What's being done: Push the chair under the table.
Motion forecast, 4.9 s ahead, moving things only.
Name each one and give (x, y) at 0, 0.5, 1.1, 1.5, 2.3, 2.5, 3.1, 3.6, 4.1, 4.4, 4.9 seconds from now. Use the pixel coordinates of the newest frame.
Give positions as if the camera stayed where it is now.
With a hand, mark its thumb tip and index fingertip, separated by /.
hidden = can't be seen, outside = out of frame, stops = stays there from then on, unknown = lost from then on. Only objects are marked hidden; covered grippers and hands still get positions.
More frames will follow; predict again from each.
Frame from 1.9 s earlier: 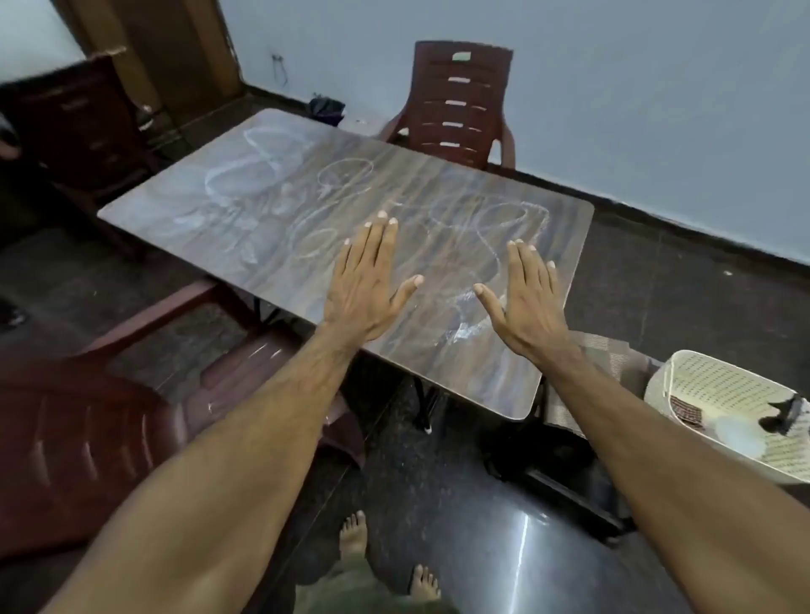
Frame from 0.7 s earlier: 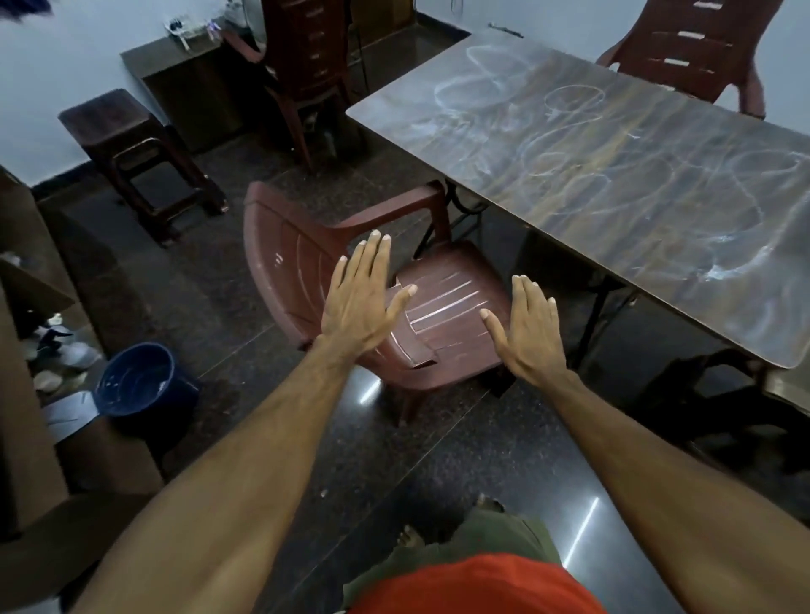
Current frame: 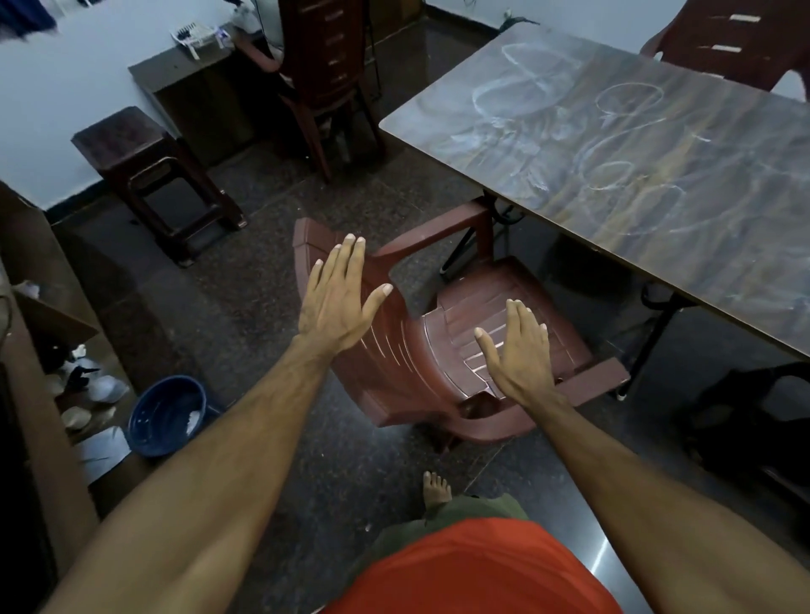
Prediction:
maroon plastic armchair: (437, 348) (437, 348) (440, 350) (440, 346) (465, 350) (474, 350) (493, 338) stops
left hand: (387, 284)/(356, 242) (355, 244)/(340, 213) (323, 239)/(321, 230) (329, 240)/(330, 244) (344, 267)/(342, 260) (356, 276)/(353, 268) (393, 273)/(390, 262) (395, 259)/(402, 265) (386, 276)/(390, 268) stops
right hand: (480, 329)/(512, 304) (460, 320)/(499, 308) (413, 363)/(443, 395) (390, 383)/(387, 384) (447, 411)/(455, 406) (479, 410)/(489, 407) (546, 387)/(549, 386) (554, 376)/(549, 381) (549, 395)/(548, 395) (552, 389)/(548, 392) (553, 396)/(553, 401)

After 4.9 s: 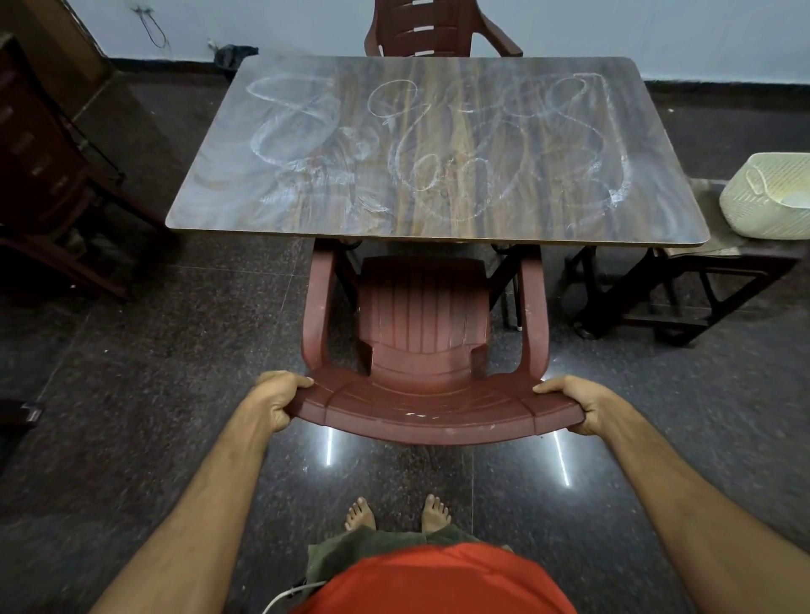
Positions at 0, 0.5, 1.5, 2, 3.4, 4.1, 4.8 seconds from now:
left hand: (311, 389)/(312, 383) (310, 384)/(303, 377) (318, 361)/(319, 358) (323, 357)/(317, 351) (155, 177)/(145, 138) (152, 89)/(156, 59) (187, 32)/(199, 8)
right hand: (533, 397)/(530, 398) (533, 395)/(531, 395) (533, 371)/(542, 388) (520, 358)/(534, 365) (186, 171)/(233, 155) (177, 95)/(219, 89) (205, 39)/(242, 41)

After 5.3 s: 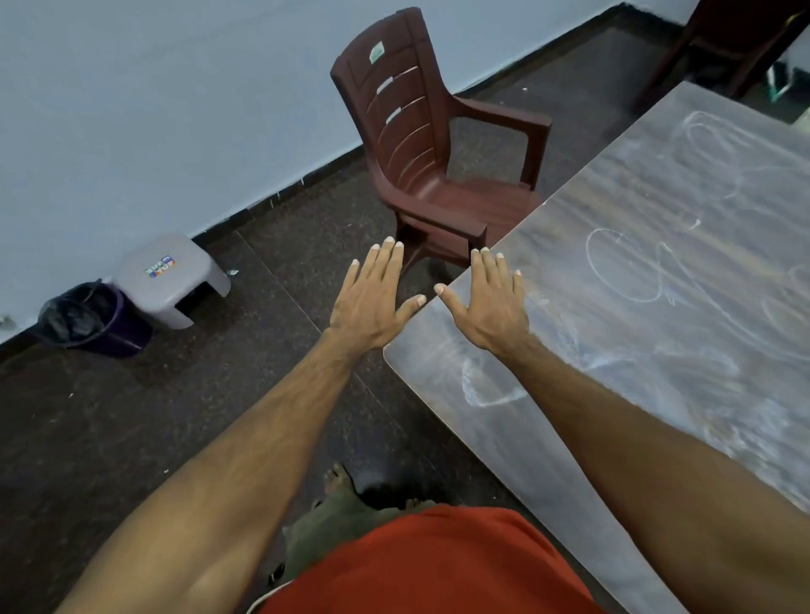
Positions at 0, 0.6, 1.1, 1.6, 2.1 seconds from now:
left hand: (420, 293)/(394, 245) (345, 174)/(347, 138) (343, 106)/(348, 76) (360, 49)/(372, 26) (370, 31)/(392, 17)
right hand: (441, 285)/(479, 251) (372, 186)/(420, 175) (361, 115)/(404, 117) (371, 74)/(411, 84) (375, 56)/(408, 76)

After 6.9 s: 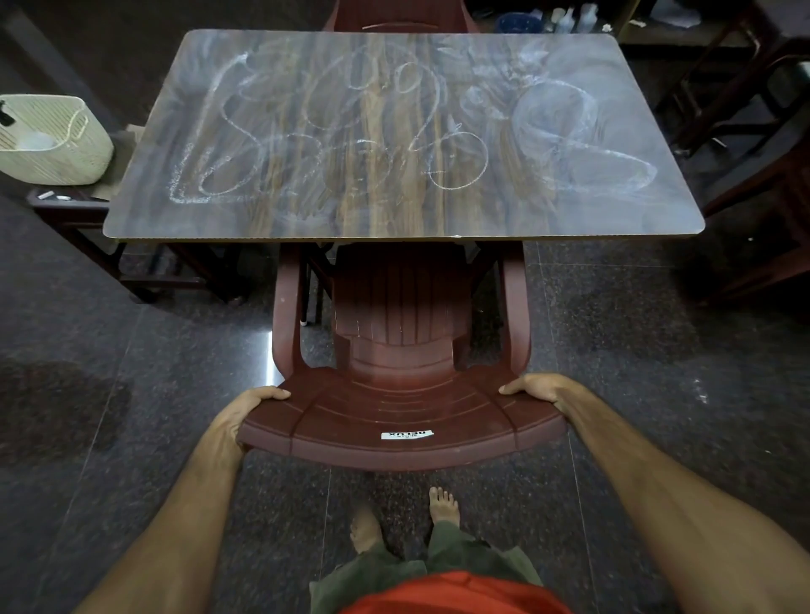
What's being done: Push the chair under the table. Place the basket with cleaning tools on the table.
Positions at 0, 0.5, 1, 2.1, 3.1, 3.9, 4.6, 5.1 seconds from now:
maroon plastic armchair with sticker: (400, 361) (400, 360) (400, 358) (401, 355) (394, 340) stops

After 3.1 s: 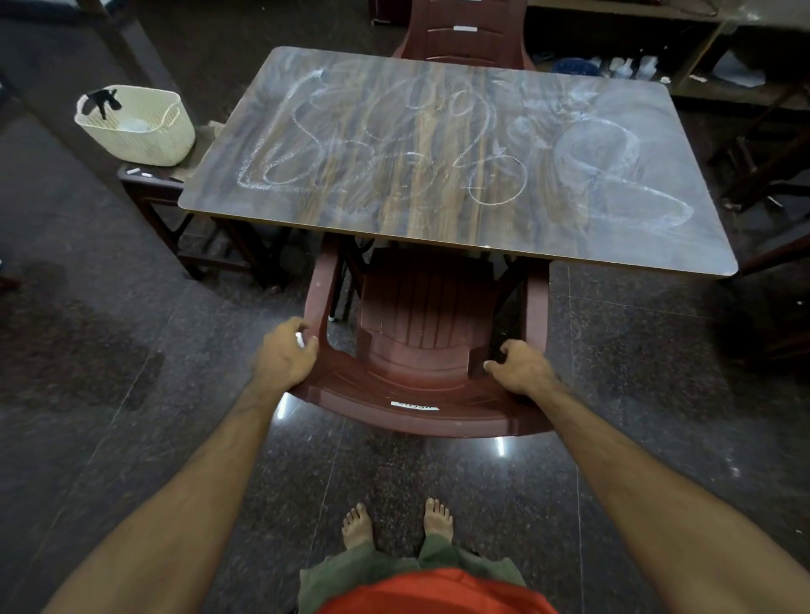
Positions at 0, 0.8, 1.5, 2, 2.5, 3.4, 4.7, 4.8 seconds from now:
cream plastic basket: (137, 125) (137, 125) (137, 125) (137, 125) (137, 125) (143, 121) (124, 110) (134, 107)
white spray bottle with black trigger: (120, 118) (120, 118) (120, 118) (120, 118) (120, 118) (121, 113) (92, 95) (102, 91)
left hand: (312, 339)/(307, 327) (151, 348)/(156, 349) (41, 260)/(50, 264) (7, 167)/(22, 175) outside/(11, 106) (83, 91)/(86, 101) (66, 64)/(67, 69) (79, 61)/(80, 65)
right hand: (484, 362)/(502, 353) (273, 324)/(298, 329) (128, 240)/(165, 239) (85, 146)/(113, 163) (85, 97)/(100, 116) (168, 101)/(176, 106) (152, 82)/(146, 92) (160, 79)/(150, 88)

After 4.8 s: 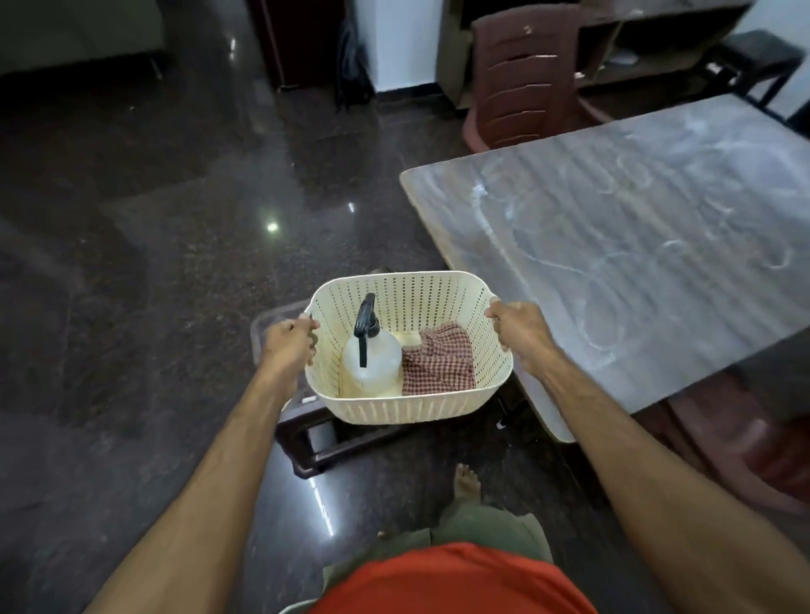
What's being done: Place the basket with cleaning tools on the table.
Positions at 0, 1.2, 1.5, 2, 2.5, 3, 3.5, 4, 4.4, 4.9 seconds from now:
cream plastic basket: (409, 346) (554, 210) (545, 201) (543, 200) (550, 192) (550, 193) (542, 197) (526, 178) (555, 167) (555, 167)
white spray bottle with black trigger: (372, 349) (524, 214) (516, 205) (514, 203) (516, 202) (515, 202) (567, 158) (596, 179) (581, 233) (552, 272)
left hand: (306, 321)/(320, 328) (477, 188)/(484, 193) (471, 179)/(479, 184) (472, 178)/(479, 184) (478, 175)/(480, 183) (476, 176)/(479, 182) (467, 181)/(477, 184) (459, 180)/(468, 180) (473, 183)/(459, 172) (548, 282)/(535, 265)
right hand: (492, 300)/(483, 318) (625, 178)/(619, 193) (611, 174)/(607, 185) (607, 175)/(603, 188) (561, 183)/(563, 170) (508, 202)/(514, 190) (565, 156)/(565, 143) (602, 180)/(598, 168) (582, 236)/(570, 221) (556, 273)/(545, 254)

